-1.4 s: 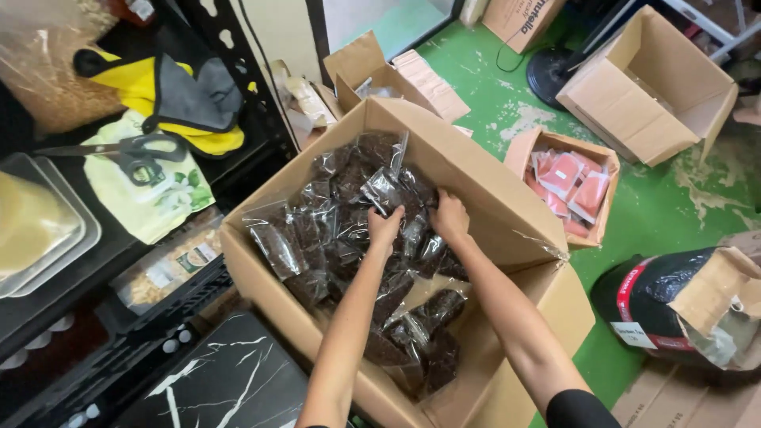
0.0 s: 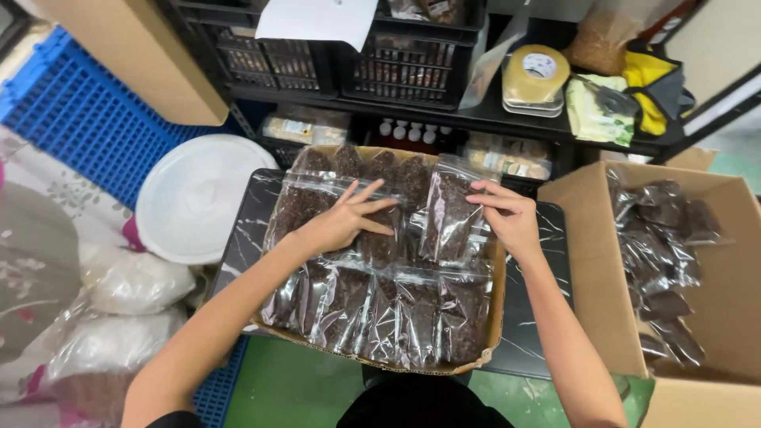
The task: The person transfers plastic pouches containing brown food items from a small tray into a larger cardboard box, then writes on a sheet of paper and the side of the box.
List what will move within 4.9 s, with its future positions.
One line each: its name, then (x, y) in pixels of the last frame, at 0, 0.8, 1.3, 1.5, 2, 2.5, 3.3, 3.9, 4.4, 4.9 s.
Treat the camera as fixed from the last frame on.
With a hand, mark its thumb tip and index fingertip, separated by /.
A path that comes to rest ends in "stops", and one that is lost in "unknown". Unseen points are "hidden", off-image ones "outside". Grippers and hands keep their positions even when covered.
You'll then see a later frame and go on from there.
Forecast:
clear pouch of brown food: (379, 226) (370, 233) (368, 238) stops
clear pouch of brown food: (452, 216) (417, 242) (411, 241) (405, 246) stops
clear pouch of brown food: hidden hidden hidden hidden hidden (710, 188) (701, 124) (407, 252) (399, 260) (557, 274)
clear pouch of brown food: hidden hidden hidden hidden hidden (682, 257) (700, 212) (427, 245) (435, 244) (435, 255)
left hand: (356, 227)/(391, 234) (368, 273)/(391, 227) (364, 282)/(387, 225) (390, 291)/(410, 214) (632, 233)/(641, 211) (623, 212)/(648, 196) (549, 103)/(554, 78) (372, 183)/(376, 161) (388, 188)/(392, 171) (513, 281)/(516, 270)
right hand: (482, 209)/(469, 198) (444, 225)/(426, 219) (405, 254)/(407, 227) (423, 254)/(426, 226) (674, 247)/(666, 239) (688, 257)/(683, 267) (715, 202)/(718, 215) (475, 206)/(453, 225) (425, 267)/(448, 257) (572, 224)/(525, 226)

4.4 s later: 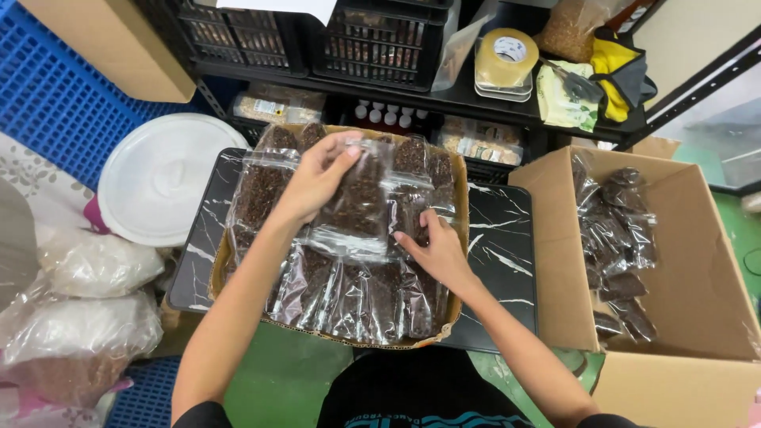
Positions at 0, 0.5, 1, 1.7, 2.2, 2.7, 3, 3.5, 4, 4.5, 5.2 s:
clear pouch of brown food: (356, 200) (493, 222) (442, 229) (438, 236) hidden hidden hidden hidden (438, 240) stops
clear pouch of brown food: hidden hidden hidden hidden hidden (564, 261) (561, 255) (648, 216) (397, 158) (221, 278) (235, 270)
clear pouch of brown food: hidden hidden hidden hidden hidden (561, 306) (566, 292) (635, 273) (631, 226) (415, 190) (280, 264)
left hand: (359, 153)/(364, 137) (478, 245)/(481, 232) (302, 176)/(281, 156) (317, 187)/(281, 150) (511, 227)/(509, 184) (563, 249)/(549, 258) (558, 247)/(544, 258) (629, 234)/(616, 216) (386, 170)/(387, 120) (246, 321)/(232, 309) (258, 303)/(251, 254)
right hand: (398, 238)/(422, 228) (539, 195)/(496, 198) (440, 212)/(442, 192) (443, 225)/(446, 202) (602, 289)/(602, 292) (557, 289)/(547, 306) (567, 280)/(556, 293) (625, 282)/(639, 281) (625, 235)/(655, 227) (433, 240)/(436, 219) (292, 306)/(294, 289)

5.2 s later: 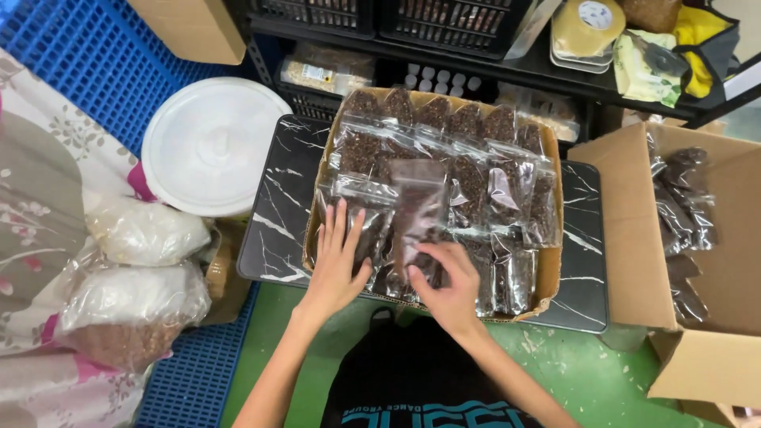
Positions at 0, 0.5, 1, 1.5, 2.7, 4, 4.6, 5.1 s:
white sheet of paper: outside outside outside outside outside (414, 180) (399, 178) (399, 178)
clear ballpoint pen: hidden hidden hidden outside outside (433, 200) (360, 153) (354, 154)
clear pouch of brown food: (416, 220) (430, 228) (440, 244) (440, 244) hidden hidden hidden hidden
left hand: (365, 262)/(363, 212) (375, 257)/(364, 213) (386, 243)/(384, 207) (356, 151)/(360, 142) outside (413, 268)/(404, 222) (352, 229)/(368, 201) (343, 225)/(364, 197)
right hand: (413, 264)/(418, 247) (404, 265)/(401, 244) (397, 271)/(415, 232) (455, 192)/(450, 183) outside (417, 234)/(416, 231) (435, 193)/(438, 201) (456, 202)/(445, 214)

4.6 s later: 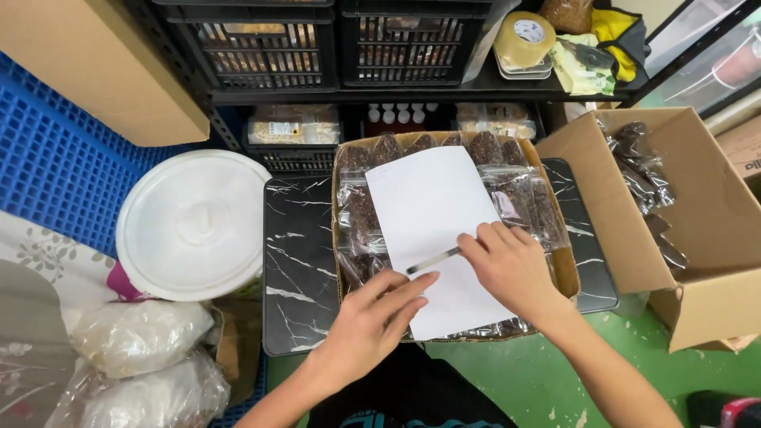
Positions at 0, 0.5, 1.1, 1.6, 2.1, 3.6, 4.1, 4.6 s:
white sheet of paper: (438, 238) (438, 238) (460, 246) (466, 266) (465, 268) (481, 273) stops
clear ballpoint pen: (452, 253) (447, 256) (568, 219) (441, 209) (452, 213) (442, 207) stops
left hand: (421, 302)/(433, 274) (402, 296)/(419, 267) (434, 333)/(452, 266) (407, 266)/(391, 239) (396, 258)/(374, 220) (395, 253)/(394, 241) stops
right hand: (466, 239)/(472, 245) (492, 245)/(484, 257) (512, 180)/(510, 189) (399, 199)/(389, 214) (427, 206)/(424, 220) (404, 233)/(430, 246) stops

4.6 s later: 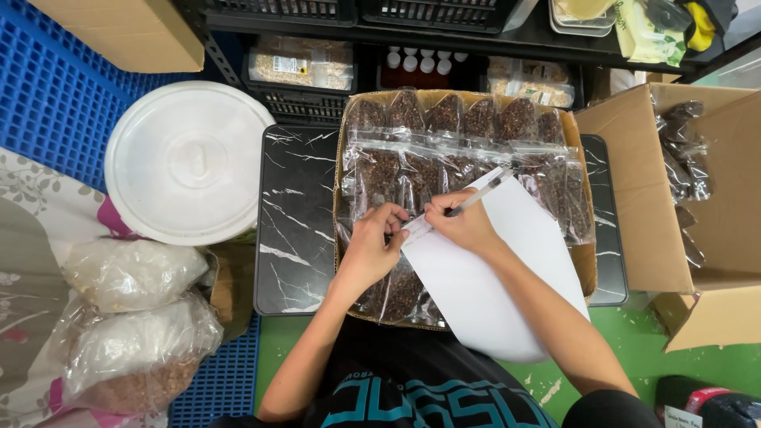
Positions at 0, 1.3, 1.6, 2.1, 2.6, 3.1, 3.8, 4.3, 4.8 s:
white sheet of paper: (497, 265) (477, 238) stops
clear ballpoint pen: (472, 199) (489, 413) (472, 390) (456, 355) (469, 363) (462, 357) (473, 354) (476, 357) (485, 363)
left hand: (405, 234)/(405, 222) (425, 312)/(428, 314) (430, 336)/(428, 334) (430, 325)/(422, 314) (415, 320)/(424, 318) (408, 312)/(426, 312) (407, 315)/(425, 315) (407, 319)/(424, 320) (407, 322)/(425, 322)
right hand: (419, 209)/(445, 227) (459, 364)/(459, 361) (454, 362)/(456, 353) (449, 333)/(457, 329) (455, 342)/(447, 328) (453, 333)/(444, 326) (460, 330)/(449, 319) (463, 331)/(452, 321) (470, 340)/(461, 324)

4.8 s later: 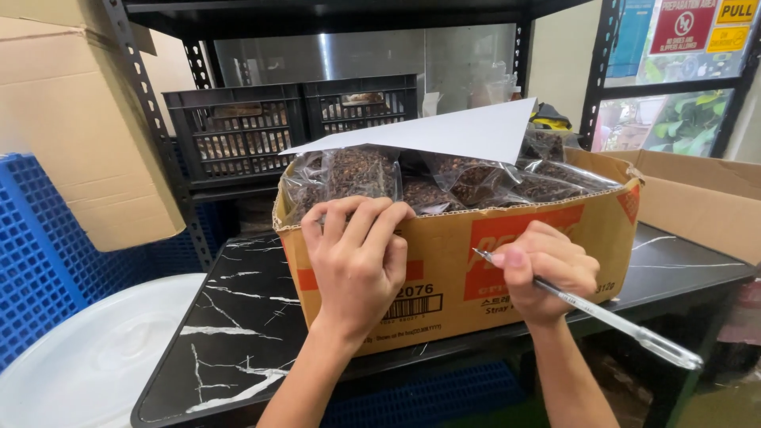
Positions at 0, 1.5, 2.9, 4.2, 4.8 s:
white sheet of paper: (440, 131) (440, 131) (401, 139) (281, 61) (313, 124)
clear ballpoint pen: (585, 307) (586, 324) (432, 76) (293, 12) (302, 88)
left hand: (383, 226)/(410, 213) (382, 225)/(410, 214) (371, 97)/(341, 146) (257, 67)/(252, 59) (287, 108)/(276, 117)
right hand: (510, 245)/(496, 273) (528, 241)/(518, 277) (447, 126)/(463, 144) (332, 59)/(329, 62) (316, 114)/(316, 111)

